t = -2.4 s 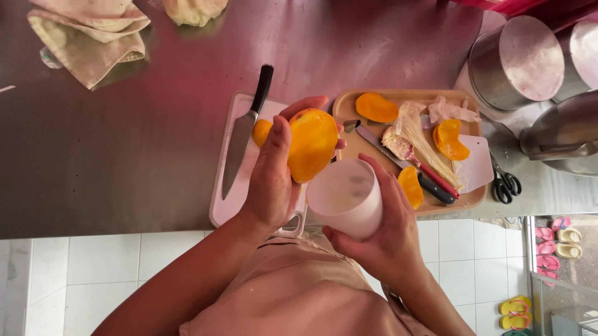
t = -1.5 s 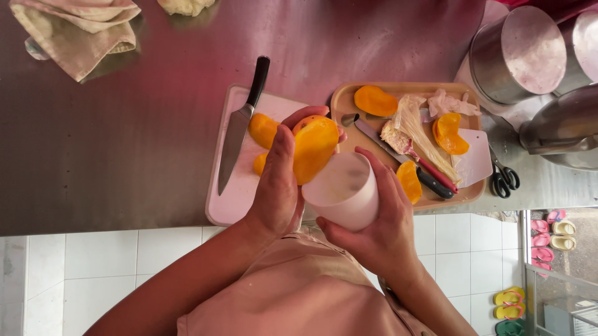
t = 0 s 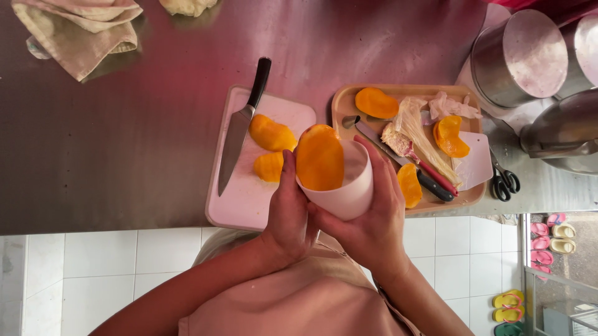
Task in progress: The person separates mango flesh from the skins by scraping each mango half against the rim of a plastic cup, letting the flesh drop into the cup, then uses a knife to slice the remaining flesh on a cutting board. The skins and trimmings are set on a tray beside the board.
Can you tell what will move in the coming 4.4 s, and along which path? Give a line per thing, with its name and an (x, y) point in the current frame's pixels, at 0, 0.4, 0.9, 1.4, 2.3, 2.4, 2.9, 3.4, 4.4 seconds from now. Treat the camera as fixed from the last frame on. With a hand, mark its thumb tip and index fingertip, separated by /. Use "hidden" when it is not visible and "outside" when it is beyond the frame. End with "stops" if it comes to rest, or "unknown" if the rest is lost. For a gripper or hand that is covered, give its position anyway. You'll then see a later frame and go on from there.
white plastic cup: (342, 182) (356, 183) (349, 195) (340, 201) (343, 210) (344, 211) (373, 205) (381, 206) (383, 214)
mango half: (320, 159) (335, 165) (328, 185) (323, 196) (326, 206) (325, 206) (321, 180) (326, 194) (334, 166)
left hand: (285, 154)/(329, 142) (290, 117)/(337, 117) (316, 123)/(364, 134) (321, 142)/(361, 160) (327, 172)/(346, 182) (325, 173)/(343, 181) (274, 139)/(296, 155) (292, 157)/(341, 165) (306, 171)/(344, 134)
right hand: (312, 206)/(363, 139) (329, 209)/(373, 137) (325, 225)/(362, 152) (320, 226)/(345, 157) (329, 245)/(340, 163) (332, 249)/(339, 168) (355, 243)/(384, 161) (366, 244)/(384, 163) (395, 240)/(385, 159)

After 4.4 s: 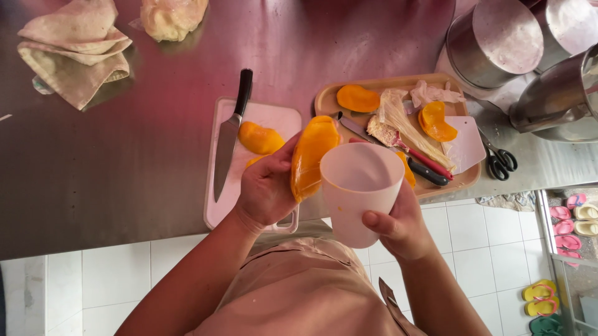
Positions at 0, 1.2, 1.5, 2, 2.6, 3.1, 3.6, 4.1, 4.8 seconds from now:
white plastic cup: (361, 193) (330, 193) (330, 188) (322, 173) (422, 210) (457, 223) (379, 181) (308, 173) (392, 170)
mango half: (313, 156) (288, 147) (293, 154) (312, 169) (411, 205) (451, 220) (366, 175) (277, 180) (269, 193)
mango skin: hidden hidden hidden (278, 154) (359, 144) (432, 136) (435, 120) stops
left hand: (286, 163)/(318, 125) (252, 132)/(289, 105) (259, 143)/(295, 115) (240, 142)/(279, 118) (358, 132)/(363, 133) (435, 128)/(436, 120) (339, 156)/(345, 163) (276, 182)/(274, 169) (255, 204)/(267, 194)
right hand: (370, 213)/(360, 144) (316, 225)/(334, 164) (311, 222)/(327, 159) (306, 206)/(324, 140) (406, 237)/(434, 182) (442, 244)/(465, 201) (379, 213)/(379, 147) (310, 206)/(295, 146) (383, 186)/(395, 140)

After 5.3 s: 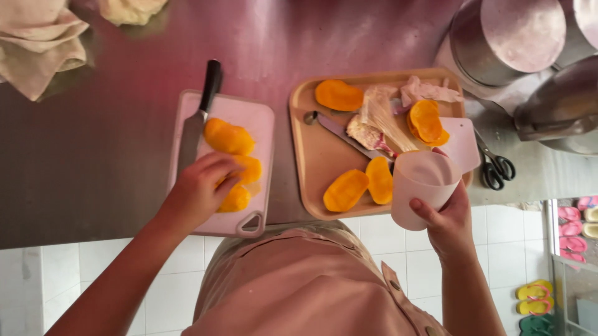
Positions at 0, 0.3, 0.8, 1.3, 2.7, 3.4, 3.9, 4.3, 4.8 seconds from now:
white plastic cup: (423, 188) (468, 204) (480, 216) (439, 208) (364, 196) (361, 190) (369, 194) stops
mango half: (346, 190) (346, 190) (348, 180) (351, 170) (351, 168) (341, 168) (358, 186) (362, 182) (355, 189)
left hand: (236, 183)/(239, 172) (390, 141)/(410, 132) (367, 194)/(359, 160) (358, 184)/(334, 152) (302, 136)/(344, 115) (288, 139)/(334, 115) (346, 118)/(370, 140) (340, 121)/(365, 143) (333, 131)/(360, 143)
right hand: (410, 203)/(432, 155) (459, 214)/(483, 174) (470, 226)/(491, 189) (432, 225)/(457, 172) (342, 228)/(383, 152) (334, 216)/(378, 142) (343, 222)/(383, 146) (346, 221)/(389, 152) (338, 220)/(378, 155)

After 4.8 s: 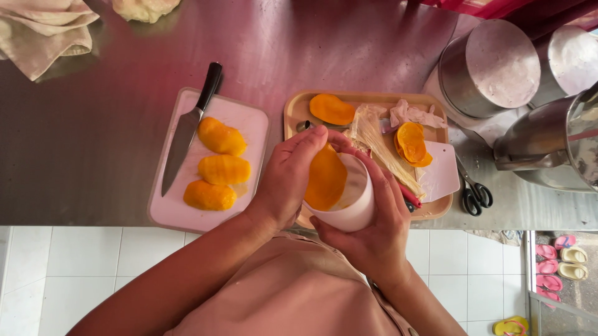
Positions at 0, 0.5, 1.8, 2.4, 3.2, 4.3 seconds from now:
white plastic cup: (344, 194) (337, 193) (327, 214) (353, 223) (383, 218) (408, 173)
mango half: (325, 178) (323, 184) (321, 203) (339, 211) (362, 210) (383, 174)
left hand: (319, 130)/(344, 145) (314, 135)/(344, 148) (330, 167)/(358, 179) (356, 184)/(371, 197) (368, 165)/(403, 174) (358, 173)/(376, 169)
right hand: (314, 217)/(357, 156) (308, 215)/(351, 152) (309, 240)/(328, 172) (329, 247)/(361, 185) (356, 258)/(399, 182) (387, 206)/(427, 141)

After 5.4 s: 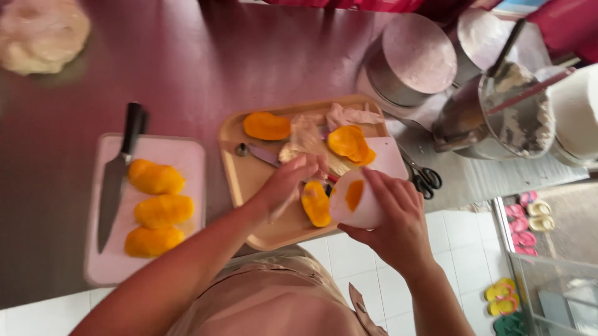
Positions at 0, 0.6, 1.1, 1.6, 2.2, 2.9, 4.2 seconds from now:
white plastic cup: (357, 200) (247, 214) (291, 219) (289, 202) (289, 192) stops
mango half: (354, 194) (208, 204) (159, 159) (169, 170) (158, 157) stops
black-handled chef's knife: (118, 171) (118, 171) (118, 171) (118, 171) (136, 205) (147, 212) (260, 211)
left hand: (314, 167)/(320, 160) (195, 215)/(199, 196) (150, 165)/(152, 147) (148, 176)/(164, 163) (158, 133)/(141, 122) (209, 189)/(210, 172) (54, 175)/(117, 181)
right hand: (346, 220)/(373, 164) (238, 252)/(230, 181) (268, 252)/(299, 190) (267, 222)/(300, 184) (275, 230)/(307, 209) (163, 220)/(129, 201) (268, 232)/(267, 206)

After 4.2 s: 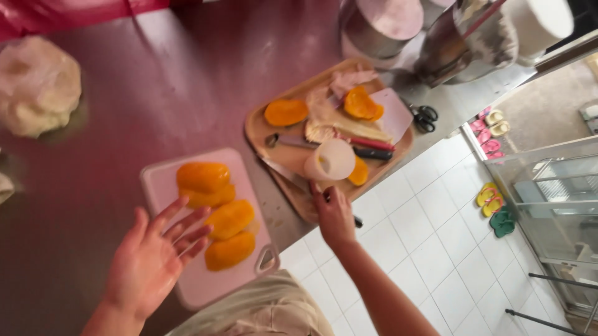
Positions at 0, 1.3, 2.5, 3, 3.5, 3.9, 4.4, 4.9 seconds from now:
black-handled chef's knife: (308, 188) (323, 173) stops
crumpled white tissue: (351, 80) (351, 80) (383, 75) (360, 71) (367, 81) (332, 88) (349, 63) (371, 83)
left hand: (138, 211)/(187, 201) (241, 96)/(277, 96) (366, 69)/(364, 73) (333, 33)/(380, 67) (316, 35)/(358, 60) (296, 37)/(320, 39) (310, 29)/(367, 55) (386, 40)/(382, 71)
right hand: (319, 204)/(311, 182) (366, 73)/(365, 64) (414, 84)/(423, 78) (367, 96)/(372, 84) (390, 85)/(383, 72) (358, 110)/(344, 92) (379, 77)/(368, 50) (375, 88)/(367, 81)

